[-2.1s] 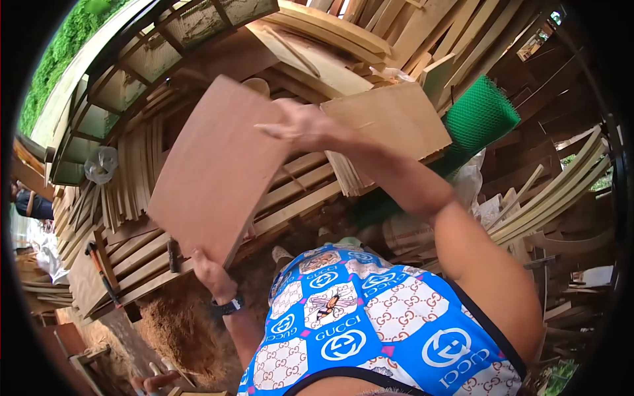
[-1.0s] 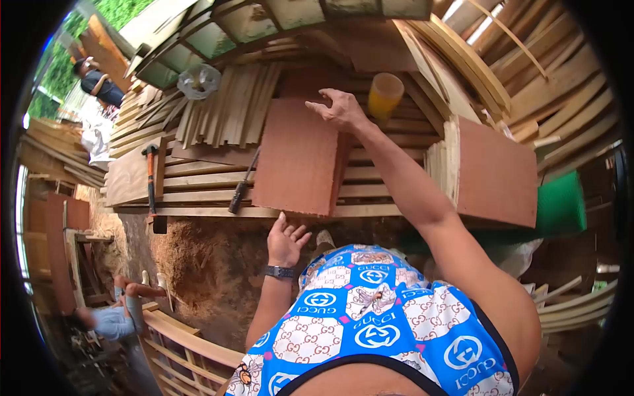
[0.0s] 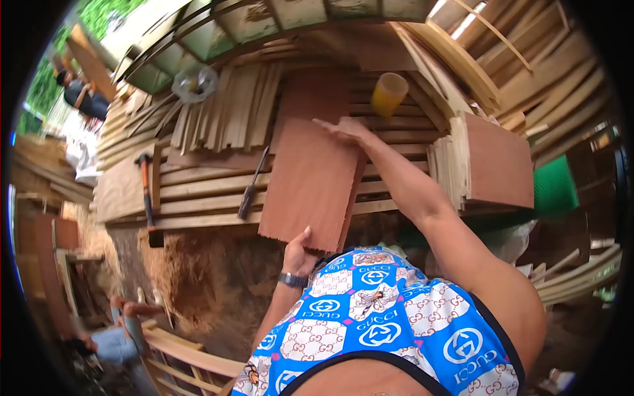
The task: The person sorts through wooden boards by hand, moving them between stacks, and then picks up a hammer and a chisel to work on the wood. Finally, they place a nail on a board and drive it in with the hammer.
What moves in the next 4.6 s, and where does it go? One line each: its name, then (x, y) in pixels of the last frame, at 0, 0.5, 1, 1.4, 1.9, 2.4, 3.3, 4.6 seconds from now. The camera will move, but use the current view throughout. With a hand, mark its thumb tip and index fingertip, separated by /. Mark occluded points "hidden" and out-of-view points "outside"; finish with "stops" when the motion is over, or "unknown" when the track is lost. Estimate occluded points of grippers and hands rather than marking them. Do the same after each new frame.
reddish plywood boards: (310, 184) (414, 120) (500, 150) (505, 153) (514, 148) stops
left hand: (305, 228)/(311, 222) (358, 164)/(351, 160) (489, 145)/(462, 153) (433, 151)/(424, 168) (385, 244)/(379, 244) (354, 276)/(342, 262) (335, 277)/(325, 263) (281, 220)/(273, 213)
right hand: (318, 125)/(321, 123) (478, 94)/(490, 91) (541, 156)/(537, 164) (546, 163)/(556, 155) (453, 293)/(436, 270) (383, 299)/(388, 301) (380, 276)/(385, 277) (313, 225)/(322, 225)

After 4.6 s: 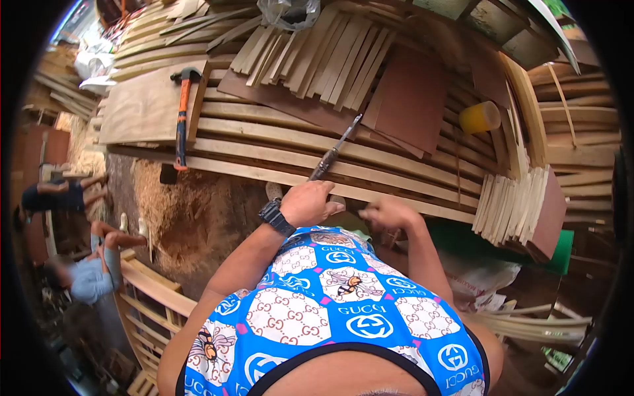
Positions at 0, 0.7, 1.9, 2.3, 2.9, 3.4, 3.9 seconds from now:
left hand: (339, 206)/(327, 191) (178, 125)/(176, 120) (183, 107)/(180, 104) stops
right hand: (364, 215)/(368, 215) (246, 67)/(282, 45) (249, 141)/(262, 118) (252, 139)/(262, 118) (329, 108)/(334, 94) (342, 108)/(349, 102) (345, 113)/(348, 109)

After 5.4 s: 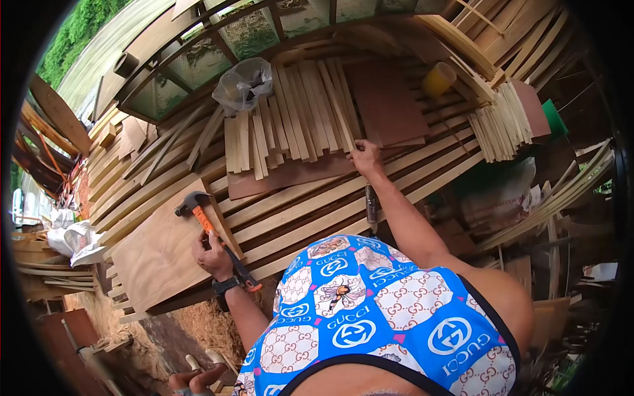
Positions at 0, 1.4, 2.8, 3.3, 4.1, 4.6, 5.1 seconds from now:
right hand: (353, 150)/(354, 142) (345, 157)/(341, 141) (370, 155)/(373, 168) (367, 159)/(373, 169) stops

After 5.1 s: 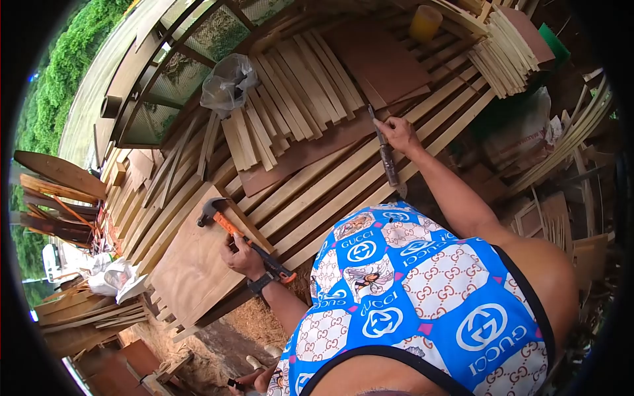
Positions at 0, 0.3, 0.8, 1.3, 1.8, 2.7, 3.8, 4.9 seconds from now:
dark-handled chisel: (383, 148) (383, 148) (383, 148) (383, 148) (383, 148) (383, 148) (378, 150) (458, 77)
left hand: (235, 234)/(232, 234) (235, 233)/(232, 233) (234, 234)/(231, 234) (234, 234)/(233, 234) (234, 234)/(232, 233) (234, 234)/(231, 233) (230, 243)/(227, 241) (376, 244)/(377, 240)
right hand: (376, 122)/(388, 132) (375, 123)/(387, 132) (375, 123)/(385, 132) (375, 124)/(386, 131) (378, 128)/(384, 130) (378, 134)/(382, 131) (367, 164)/(370, 155) (434, 83)/(438, 83)

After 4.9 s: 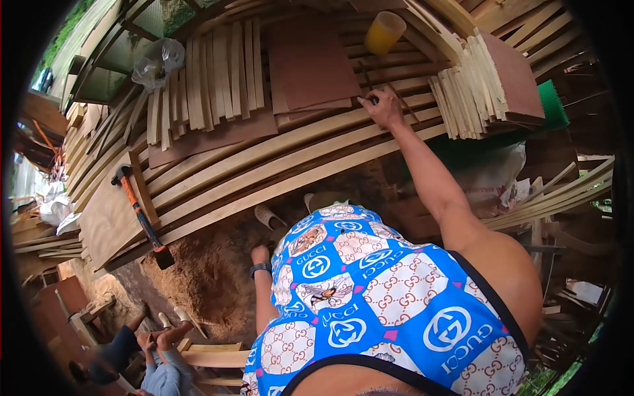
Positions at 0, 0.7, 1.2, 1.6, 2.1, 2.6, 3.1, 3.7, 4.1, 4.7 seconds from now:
thin reddish plywood board: (313, 63) (313, 60) (325, 54) (227, 145) (166, 254) (150, 251) (143, 243) (128, 226) (126, 225) (106, 201)
pale thin wooden strip: (258, 63) (258, 63) (258, 63) (258, 63) (258, 63) (312, 52) (341, 57) (217, 148) (217, 209) (205, 212)
left hand: (267, 244)/(271, 240) (268, 252)/(269, 252) (268, 245)/(269, 248) (202, 227)/(216, 206) (164, 294)/(165, 281) (152, 292)/(151, 282) (146, 280)/(144, 271) (128, 263)/(128, 256) (129, 265)/(131, 256) (98, 281)/(92, 276)
right hand: (363, 100)/(369, 101) (360, 83)/(361, 83) (381, 74)/(378, 71) (308, 132)/(305, 132) (272, 134)/(270, 132) (321, 90)/(320, 70) (355, 80)/(351, 83) (294, 160)/(275, 157) (290, 206)/(276, 202) (283, 200)/(265, 194)

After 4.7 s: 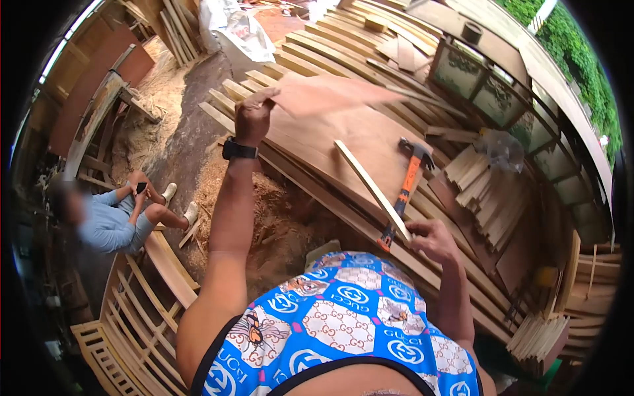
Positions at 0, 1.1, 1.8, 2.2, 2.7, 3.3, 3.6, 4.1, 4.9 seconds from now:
thin reddish plywood board: (332, 95) (240, 41) (264, 89) (269, 131) (250, 193) (249, 225) (252, 228) (289, 223) (292, 235)
pale thin wooden strip: (374, 189) (364, 187) (363, 191) (361, 193) (339, 175) (330, 155) (330, 165) stops
left hand: (276, 95)/(278, 88) (236, 86)/(236, 78) (238, 122)/(242, 117) (246, 165)/(251, 153) (252, 209)/(261, 207) (257, 235)/(269, 234) (258, 237)/(271, 236) (271, 244)/(277, 234) (267, 260)/(272, 248)
right hand: (413, 245)/(406, 231) (400, 243)/(397, 230) (397, 244)/(395, 233) (392, 241)/(391, 230) (382, 224)/(379, 213) (373, 191)/(371, 180) (359, 211)/(356, 186) (329, 250)/(312, 218) (337, 246)/(335, 226)

